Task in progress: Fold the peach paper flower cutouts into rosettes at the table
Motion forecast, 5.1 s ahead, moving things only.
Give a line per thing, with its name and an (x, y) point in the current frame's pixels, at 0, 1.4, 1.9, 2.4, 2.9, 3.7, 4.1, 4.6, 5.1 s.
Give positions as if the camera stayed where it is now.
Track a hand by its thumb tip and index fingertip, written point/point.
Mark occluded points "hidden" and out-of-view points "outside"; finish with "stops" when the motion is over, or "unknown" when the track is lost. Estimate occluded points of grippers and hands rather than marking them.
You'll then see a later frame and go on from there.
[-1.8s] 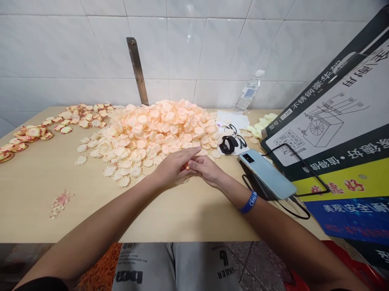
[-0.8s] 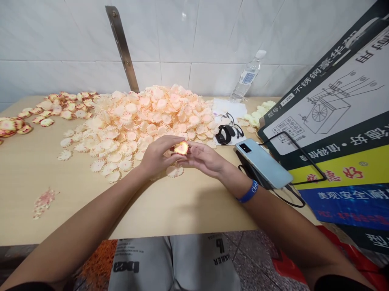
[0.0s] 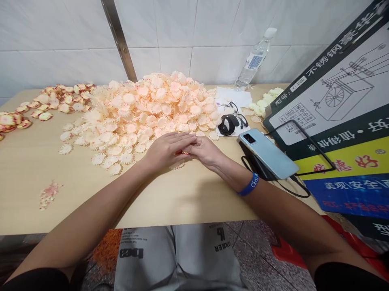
stack of red-edged paper flower cutouts: (185, 153) (184, 150) (184, 144) (184, 150) (182, 142) (183, 152) (183, 144) (184, 153) (185, 147)
left hand: (193, 159)/(198, 140) (191, 154)/(198, 139) (190, 156)/(193, 130) (193, 161)/(197, 131) (182, 145)/(188, 136) (193, 160)/(198, 141) (190, 159)/(192, 129) (193, 160)/(197, 144) (191, 157)/(195, 137)
right hand: (180, 146)/(178, 147) (182, 146)/(178, 151) (184, 145)/(180, 149) (182, 145)/(181, 149) (188, 141)/(181, 146) (180, 151)/(183, 157) (183, 146)/(181, 145) (181, 148)/(178, 149) (184, 147)/(182, 148)

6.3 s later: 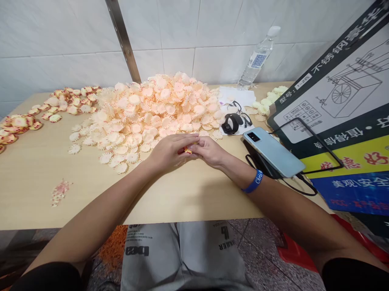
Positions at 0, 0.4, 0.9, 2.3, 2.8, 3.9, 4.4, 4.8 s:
stack of red-edged paper flower cutouts: (188, 150) (185, 139) (188, 147) (192, 142) (190, 141) (189, 142) (188, 143) (183, 136)
left hand: (196, 155)/(202, 141) (188, 144)/(190, 131) (196, 155)/(203, 134) (192, 147)/(194, 136) (194, 147)/(193, 133) (189, 138)/(189, 139) (186, 138)/(186, 137) (180, 133)/(176, 132)
right hand: (187, 147)/(183, 149) (191, 142)/(190, 143) (189, 142)/(188, 144) (193, 140)/(185, 141) (188, 140)/(188, 140) (185, 141)/(190, 146) (187, 142)/(182, 141) (189, 135)/(191, 137)

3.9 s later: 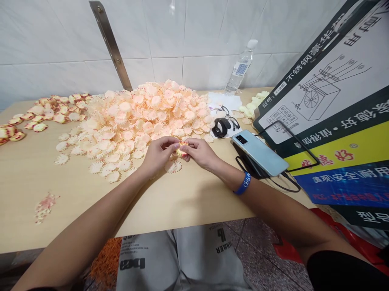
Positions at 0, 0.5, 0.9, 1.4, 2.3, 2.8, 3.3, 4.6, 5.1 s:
stack of red-edged paper flower cutouts: (181, 148) (181, 149) (175, 142) (181, 143) (165, 139) (172, 141) (176, 149) (177, 144) (174, 141)
left hand: (181, 144)/(181, 145) (178, 144)/(178, 143) (172, 139)/(168, 138) (178, 141)/(180, 142) (164, 137)/(165, 132) (173, 138)/(170, 138) (180, 145)/(172, 149) (177, 142)/(173, 148) (174, 138)/(173, 140)
right hand: (177, 147)/(182, 152) (179, 147)/(175, 147) (181, 141)/(183, 142) (178, 144)/(189, 151) (185, 141)/(181, 132) (185, 140)/(182, 137) (177, 148)/(180, 148) (185, 138)/(187, 142) (192, 134)/(184, 129)

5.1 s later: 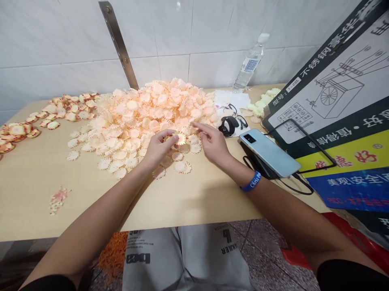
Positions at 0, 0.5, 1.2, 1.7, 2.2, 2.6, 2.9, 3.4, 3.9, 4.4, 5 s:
stack of red-edged paper flower cutouts: (181, 139) (182, 148) (164, 134) (178, 144) (157, 131) (155, 129) (151, 123) (100, 190) (87, 188) stops
left hand: (181, 135)/(179, 138) (188, 145)/(176, 146) (171, 130)/(168, 129) (181, 138)/(181, 141) (165, 127)/(163, 128) (155, 127)/(158, 121) (154, 115)/(154, 112) (94, 190)/(96, 183) (130, 148)/(136, 144) (181, 138)/(178, 139) (187, 140)/(180, 142)
right hand: (198, 132)/(190, 127) (183, 147)/(185, 144) (191, 137)/(192, 137) (188, 139)/(186, 137) (185, 147)/(178, 148) (185, 147)/(178, 142) (185, 146)/(177, 143) (184, 148)/(177, 143) (184, 146)/(179, 140) (188, 137)/(181, 137) (183, 142)/(187, 146)

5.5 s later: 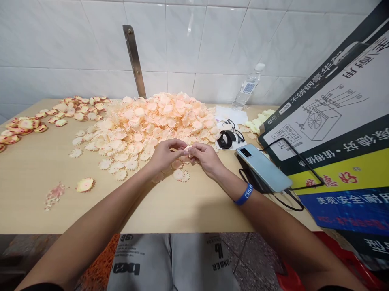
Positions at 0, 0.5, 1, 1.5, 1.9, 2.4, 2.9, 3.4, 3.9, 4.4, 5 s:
left hand: (191, 150)/(187, 150) (183, 144)/(181, 146) (171, 135)/(170, 141) (183, 143)/(186, 144) (189, 150)/(187, 153) (185, 146)/(183, 151) (167, 135)/(169, 131) (185, 146)/(183, 150) (182, 142)/(183, 150) (178, 145)/(179, 151) (181, 143)/(176, 148)

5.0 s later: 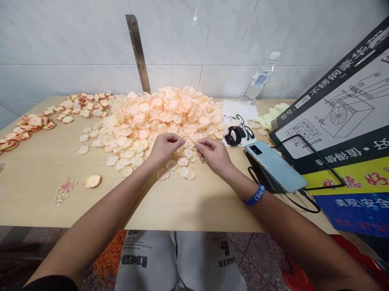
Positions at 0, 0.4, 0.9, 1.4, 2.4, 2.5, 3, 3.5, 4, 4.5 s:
stack of red-edged paper flower cutouts: (93, 181) (93, 181) (93, 181) (93, 181) (186, 151) (196, 141) (203, 131) (217, 130) (214, 130) (210, 138)
left hand: (188, 140)/(182, 145) (189, 150)/(184, 150) (168, 128)/(170, 124) (186, 142)/(185, 139) (190, 152)/(183, 158) (204, 141)/(195, 147) (191, 126)/(194, 125) (192, 158)/(192, 155) (126, 74)/(128, 81) (153, 159)/(142, 137)
right hand: (194, 145)/(195, 148) (190, 149)/(191, 152) (193, 148)/(194, 150) (194, 146)/(193, 137) (191, 154)/(188, 149) (199, 143)/(196, 142) (205, 136)/(205, 136) (213, 132)/(212, 133) (215, 134)/(213, 134) (210, 139)/(208, 138)

